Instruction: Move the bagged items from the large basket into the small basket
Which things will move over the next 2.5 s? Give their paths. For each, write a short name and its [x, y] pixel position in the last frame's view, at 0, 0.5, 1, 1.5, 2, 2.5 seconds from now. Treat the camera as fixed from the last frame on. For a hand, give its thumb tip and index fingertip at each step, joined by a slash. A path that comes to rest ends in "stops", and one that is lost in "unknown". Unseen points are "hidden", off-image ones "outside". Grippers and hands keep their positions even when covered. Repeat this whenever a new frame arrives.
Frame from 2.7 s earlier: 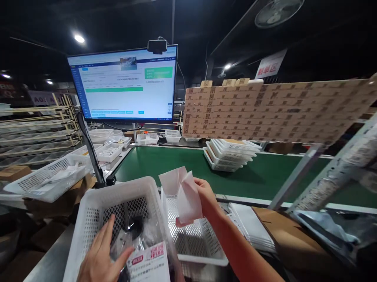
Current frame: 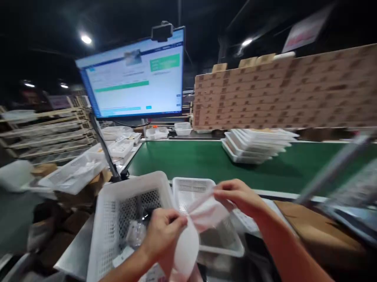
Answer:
translucent white plastic pouch: [191, 227] [171, 241] [190, 248] outside outside outside
left hand: [189, 221]/[190, 231] [164, 226]/[166, 239] [171, 233]/[176, 227] [198, 242]/[205, 241] [201, 251]/[209, 245] [197, 261]/[204, 249]
right hand: [214, 194]/[224, 203] [205, 214]/[201, 217] outside/[206, 236] [215, 243]/[205, 245] [219, 238]/[214, 242] [219, 239]/[215, 242]

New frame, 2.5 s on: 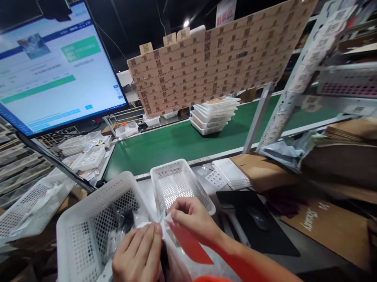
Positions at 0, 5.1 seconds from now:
left hand: [153, 247]/[161, 232] [205, 251]/[207, 255]
right hand: [173, 215]/[171, 219] [241, 247]/[226, 222]

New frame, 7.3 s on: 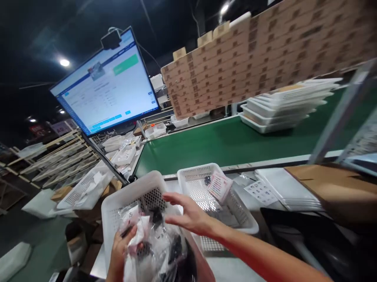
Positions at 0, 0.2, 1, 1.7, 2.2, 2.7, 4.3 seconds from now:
small clear bag with black card: hidden [154, 208] hidden hidden [189, 187] stops
small clear bag with white item: hidden [150, 234] [162, 225] [176, 222] [209, 203] hidden hidden
clear bag with white card: hidden hidden hidden hidden outside [163, 235] [203, 188]
clear bag with black item: hidden hidden hidden hidden [182, 276] hidden [153, 230]
right hand: [166, 220]/[163, 196] [151, 214]/[153, 197] unknown

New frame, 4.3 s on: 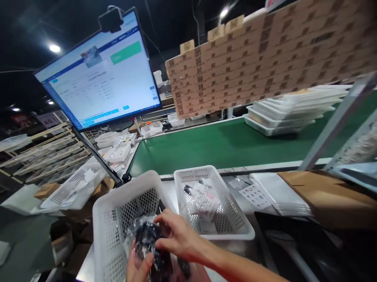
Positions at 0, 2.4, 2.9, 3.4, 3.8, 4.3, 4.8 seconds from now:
clear bag with black item: [147, 237] [191, 201] hidden hidden hidden hidden hidden
clear bag with dark card: hidden [147, 255] [182, 204] [202, 207] stops
clear bag with dark card: hidden [139, 234] [143, 258] [137, 237] [162, 218] [194, 191] [194, 191]
clear bag with white card: hidden hidden [152, 244] [152, 244] [152, 244] [137, 220] hidden
left hand: [149, 248]/[142, 232] [159, 257]/[147, 234] [135, 255]/[139, 250] [130, 238]/[131, 233] [153, 242]/[147, 215] [143, 221]/[140, 215] [165, 258]/[166, 249]
right hand: [157, 249]/[154, 226] [186, 207]/[189, 190] [193, 199]/[191, 190] unknown

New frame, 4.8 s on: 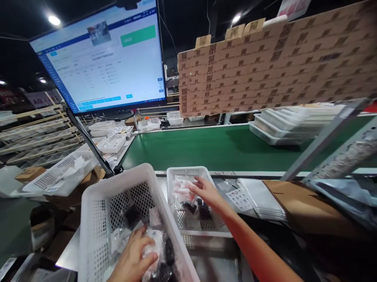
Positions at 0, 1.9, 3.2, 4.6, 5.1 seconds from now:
clear bag with white printed card: [153, 243] hidden [186, 194] hidden hidden

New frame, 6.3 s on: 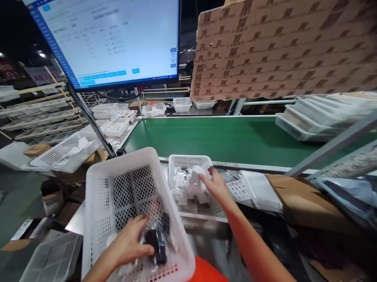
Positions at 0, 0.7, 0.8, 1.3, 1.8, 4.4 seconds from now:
clear bag with black card: [153, 239] [198, 188] [208, 198] stops
clear bag with black item: [160, 255] [160, 255] [155, 246] [174, 246] [193, 184] [196, 189]
left hand: [150, 245]/[150, 220] [155, 268]/[162, 230] [149, 255]/[161, 241] [144, 234]/[152, 214] [121, 230]/[128, 216] [160, 275]/[161, 266]
right hand: [198, 173]/[204, 167] [204, 183]/[205, 175] [205, 183]/[205, 174] [166, 233]/[157, 210] [192, 188]/[191, 178] [167, 244]/[160, 221]

